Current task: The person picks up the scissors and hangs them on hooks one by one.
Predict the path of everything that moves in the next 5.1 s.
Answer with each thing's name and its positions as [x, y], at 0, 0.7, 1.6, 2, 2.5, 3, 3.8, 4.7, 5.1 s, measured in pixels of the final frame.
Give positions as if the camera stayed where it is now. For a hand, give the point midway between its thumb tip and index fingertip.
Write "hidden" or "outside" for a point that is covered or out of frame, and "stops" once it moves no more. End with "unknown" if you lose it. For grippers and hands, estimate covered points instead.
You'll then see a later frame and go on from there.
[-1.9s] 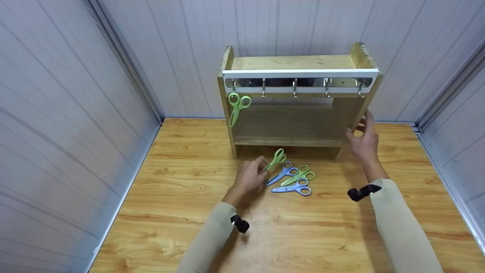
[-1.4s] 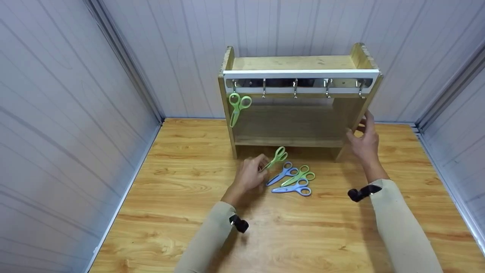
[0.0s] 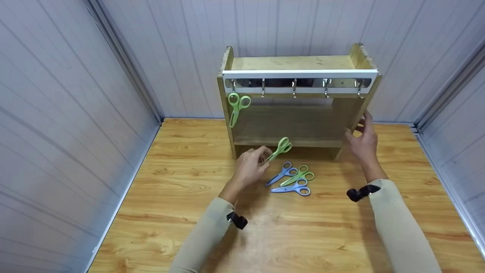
green scissors: [280, 149] [280, 143] [277, 134] [276, 131] [272, 127] [266, 122] [264, 114] [262, 109] [263, 109]
left hand: [267, 157] [267, 151] [265, 142] [264, 140] [259, 136] [255, 132] [253, 125] [254, 121] [255, 121]

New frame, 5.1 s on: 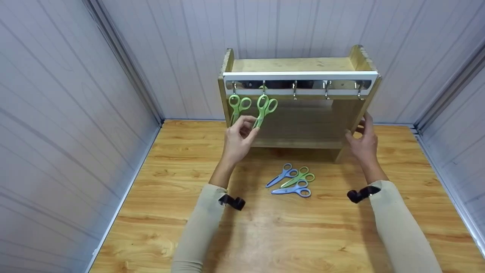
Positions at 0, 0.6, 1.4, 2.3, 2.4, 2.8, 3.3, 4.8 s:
left hand: [255, 123] [255, 125] [255, 125] [252, 131] [252, 132] [253, 136] [258, 145] [266, 152]

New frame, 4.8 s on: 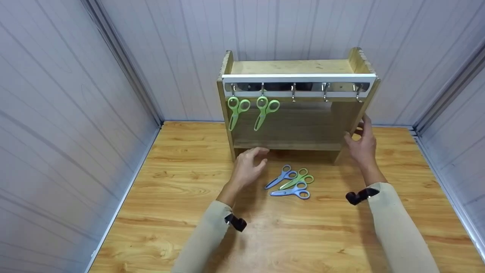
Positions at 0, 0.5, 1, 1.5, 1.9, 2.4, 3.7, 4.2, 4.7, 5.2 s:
left hand: [265, 154] [267, 156] [270, 162] [272, 168] [273, 171] [272, 173] [273, 181] stops

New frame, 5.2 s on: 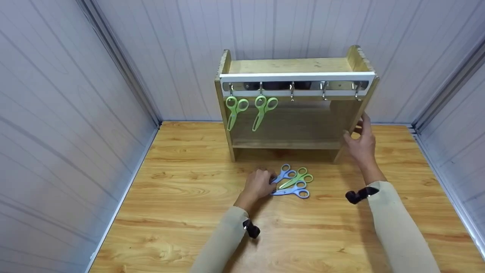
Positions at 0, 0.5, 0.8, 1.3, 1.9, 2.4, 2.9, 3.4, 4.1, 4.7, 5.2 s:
blue scissors: [282, 175] [283, 175] [284, 174] [284, 174] [284, 175] [285, 175] [286, 174] [284, 171] [285, 168] [286, 163] [287, 159]
left hand: [273, 180] [273, 180] [272, 179] [275, 179] [274, 179] [275, 179] [276, 177] [275, 175] [273, 173] [273, 168] [275, 163]

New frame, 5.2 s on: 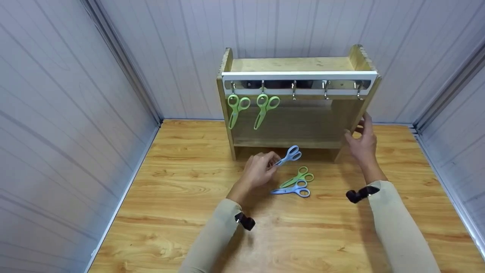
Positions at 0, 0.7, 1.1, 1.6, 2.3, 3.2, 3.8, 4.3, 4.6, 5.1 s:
blue scissors: [288, 158] [294, 149] [296, 145] [297, 137] [296, 127] [292, 114] [291, 110] stops
left hand: [276, 162] [283, 154] [284, 151] [284, 144] [283, 135] [281, 124] [281, 121] [280, 123] stops

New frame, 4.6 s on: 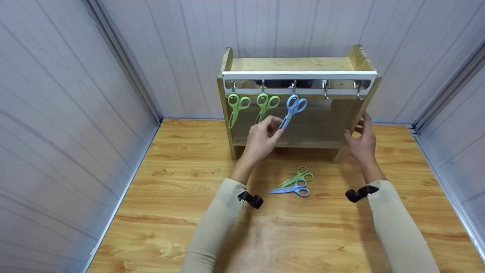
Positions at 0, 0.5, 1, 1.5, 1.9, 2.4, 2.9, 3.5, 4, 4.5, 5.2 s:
left hand: [280, 125] [280, 125] [279, 126] [277, 131] [276, 137] [277, 146] [281, 154] [282, 165] [286, 168] [289, 172] [288, 179]

